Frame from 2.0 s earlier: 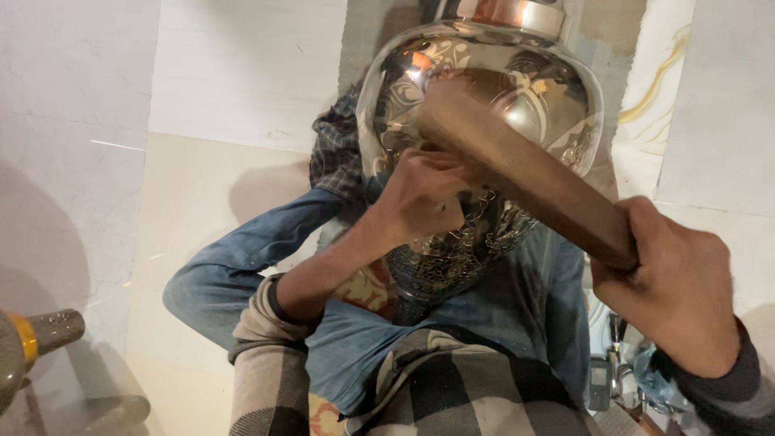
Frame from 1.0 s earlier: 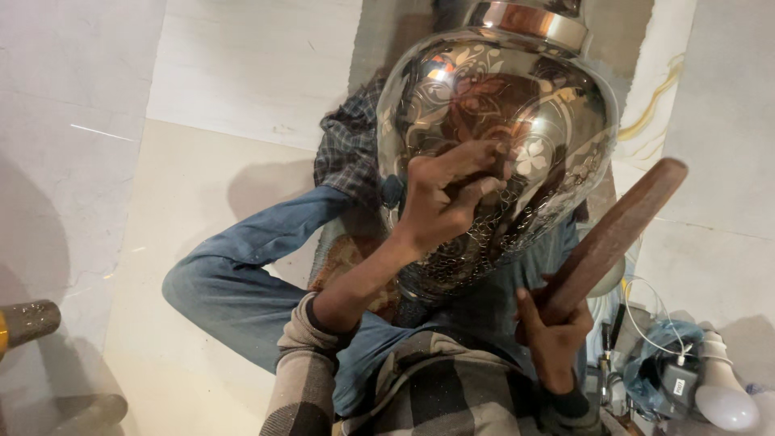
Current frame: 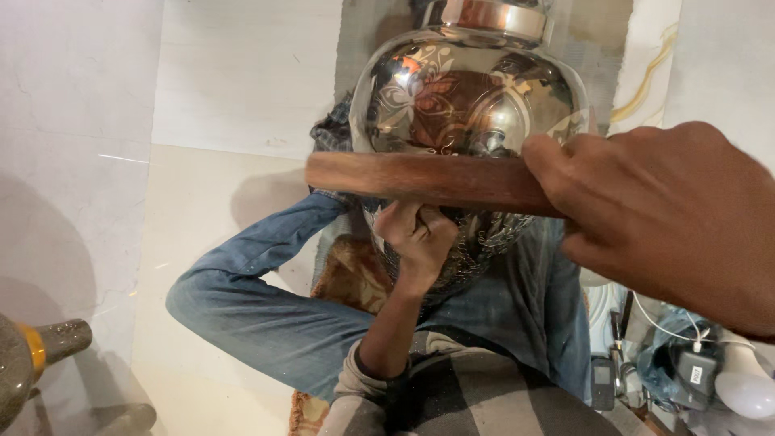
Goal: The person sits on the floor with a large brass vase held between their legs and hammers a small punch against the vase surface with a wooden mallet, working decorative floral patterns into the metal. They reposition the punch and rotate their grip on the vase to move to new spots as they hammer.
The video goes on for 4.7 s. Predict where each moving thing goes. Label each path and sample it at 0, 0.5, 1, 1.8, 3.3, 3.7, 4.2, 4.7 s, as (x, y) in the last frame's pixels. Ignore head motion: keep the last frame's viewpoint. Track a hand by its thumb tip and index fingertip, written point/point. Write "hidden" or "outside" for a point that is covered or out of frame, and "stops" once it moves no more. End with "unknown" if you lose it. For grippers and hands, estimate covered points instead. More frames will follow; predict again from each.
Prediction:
wooden mallet stick: (438, 182) (423, 148) (348, 123) (490, 162) (578, 157) (434, 172) (437, 173) (394, 167)
left hand: (421, 199)/(430, 185) (426, 186)/(430, 163) (425, 189)/(436, 174) (452, 213)/(482, 185) (444, 196)/(472, 172) (426, 208)/(440, 190) (427, 193)/(433, 180) (429, 205)/(440, 189)
right hand: (578, 223)/(578, 182) (558, 210)/(542, 155) (541, 191)/(532, 131) (581, 242)/(590, 199) (555, 248)/(588, 237) (601, 237)/(602, 202) (598, 233)/(574, 179) (569, 214)/(554, 159)

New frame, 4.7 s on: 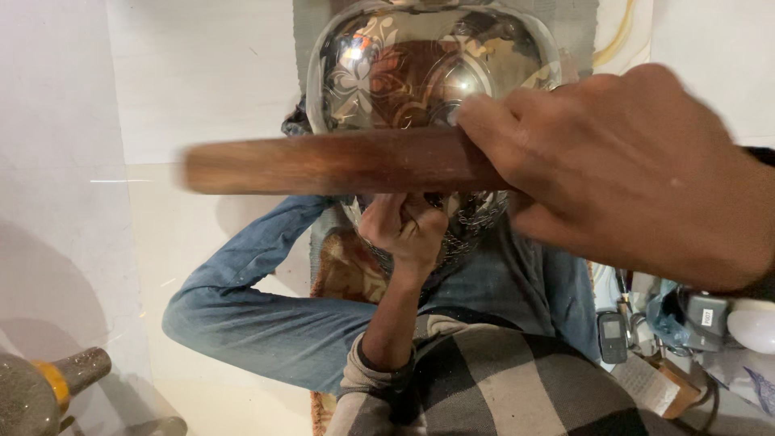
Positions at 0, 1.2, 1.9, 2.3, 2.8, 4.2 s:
wooden mallet stick: (351, 162) (463, 160) (616, 263) (563, 166) (430, 196) (402, 150)
small metal punch: hidden hidden (496, 211) (463, 181) hidden hidden
left hand: (403, 192)/(411, 174) (417, 197)/(444, 169) (448, 197)/(500, 203) (424, 199)/(448, 175) (417, 195)/(419, 192) (415, 203)/(428, 186)
right hand: (543, 185)/(519, 127) (568, 235)/(570, 179) (525, 274)/(548, 270) (577, 249)/(588, 220) (587, 229)/(572, 182) (565, 222)/(560, 177)

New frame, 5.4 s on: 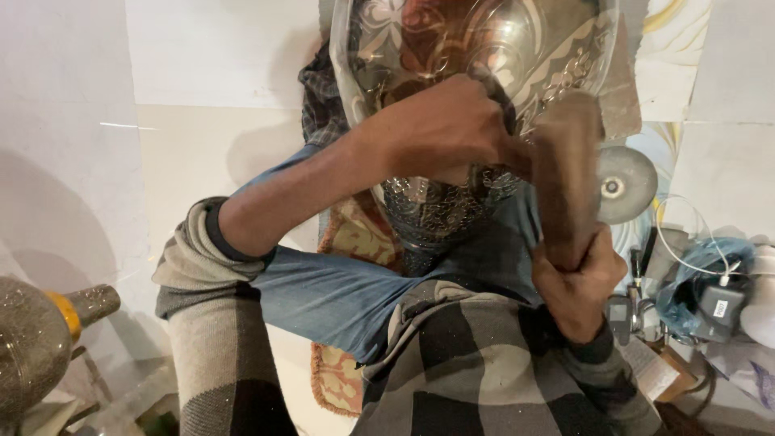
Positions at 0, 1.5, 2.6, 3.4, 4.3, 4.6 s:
wooden mallet stick: (567, 179) (647, 203) (454, 135) (619, 154) (578, 197) (619, 280)
small metal punch: hidden (519, 174) hidden (522, 153) (513, 194) (506, 196)
left hand: (478, 156)/(535, 169) (470, 152)/(519, 163) (427, 156)/(432, 144) (471, 158)/(516, 138) (476, 163)/(507, 176) (474, 167)/(491, 183)
right hand: (542, 236)/(560, 234) (537, 227)/(572, 211) (620, 186)/(596, 125) (526, 237)/(550, 230) (515, 195)/(541, 191) (515, 193)/(539, 193)

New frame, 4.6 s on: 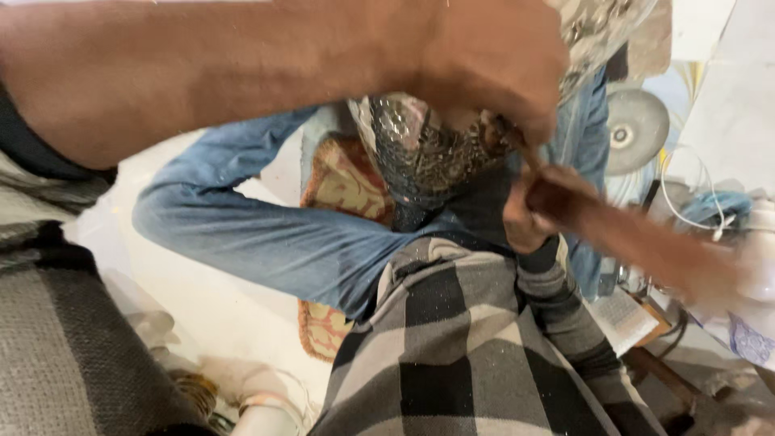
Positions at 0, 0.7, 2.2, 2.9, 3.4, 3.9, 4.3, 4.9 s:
wooden mallet stick: (636, 242) (597, 158) (505, 71) (646, 89) (609, 115) (662, 229) (657, 276) (663, 222)
small metal punch: (523, 148) (528, 145) hidden (540, 105) (532, 125) (525, 143) (515, 152) (521, 144)
left hand: (488, 112)/(508, 131) (489, 110)/(515, 119) (412, 102)/(409, 92) (458, 91)/(534, 72) (490, 105)/(551, 118) (496, 108)/(534, 127) (480, 118)/(498, 128) (481, 113)/(507, 118)
right hand: (527, 143)/(556, 143) (531, 147)/(559, 148) (656, 147)/(652, 76) (537, 188)/(556, 183) (560, 175)/(616, 162) (539, 164)/(574, 160) (526, 148)/(581, 152) (545, 177)/(574, 167)

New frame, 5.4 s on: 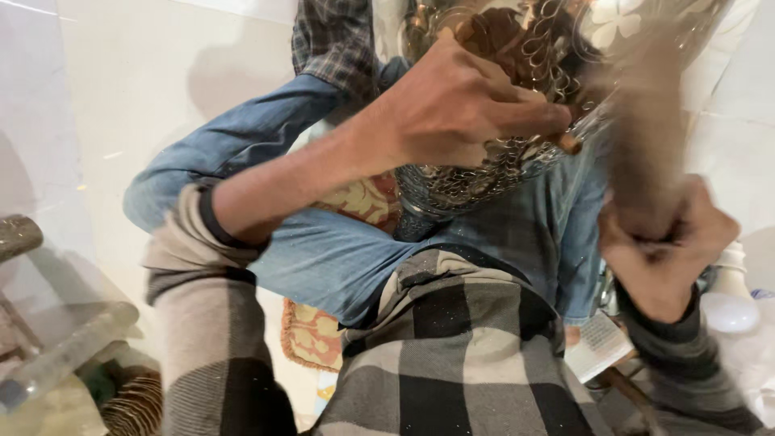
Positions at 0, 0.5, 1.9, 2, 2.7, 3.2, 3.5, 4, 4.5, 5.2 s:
wooden mallet stick: (648, 139) (523, 105) (690, 243) (651, 138) (661, 269) (687, 270) (596, 111) (508, 100) (654, 113) (708, 218)
small metal punch: (562, 142) hidden (576, 152) (574, 158) (549, 176) (563, 155) (560, 146) (555, 129) (550, 112) (562, 138)
left hand: (494, 130)/(547, 114) (456, 134)/(477, 113) (509, 133)/(584, 143) (517, 133)/(583, 149) (511, 140)/(531, 158) (502, 120)/(553, 129) (472, 124)/(513, 110) (452, 122)/(464, 102) (490, 111)/(548, 86) (490, 132)/(550, 120)
right hand: (612, 207)/(642, 213) (689, 196)/(697, 133) (587, 225)/(620, 225) (577, 221)/(608, 218) (556, 194)/(590, 193) (592, 216)/(640, 217) (639, 202)/(686, 158) (651, 154)/(666, 118) (535, 213)/(555, 203) (635, 220)/(670, 201)

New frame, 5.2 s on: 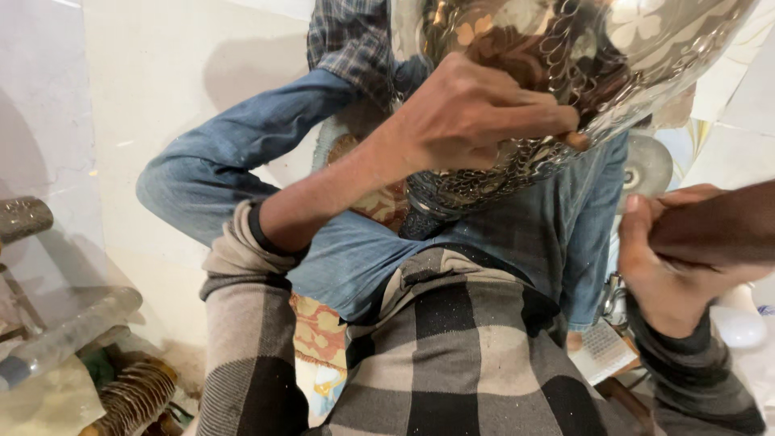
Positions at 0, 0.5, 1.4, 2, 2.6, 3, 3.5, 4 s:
wooden mallet stick: (717, 226) (627, 166) (596, 200) (572, 135) (643, 128) (582, 146) (727, 183) (607, 133)
small metal punch: (573, 139) (570, 157) (550, 183) (552, 157) (554, 123) (559, 130) (566, 139) hidden
left hand: (500, 131)/(562, 120) (507, 130)/(567, 137) (514, 155)/(539, 163) (465, 131)/(482, 124) (495, 117)/(549, 94) (496, 145)/(543, 121) (495, 135)/(559, 121) (495, 130)/(548, 132)
right hand: (643, 226)/(679, 208) (583, 221)/(614, 222) (547, 232)/(577, 215) (656, 220)/(673, 192) (554, 224)/(577, 212) (646, 220)/(689, 208) (631, 220)/(670, 223) (600, 225)/(637, 232)

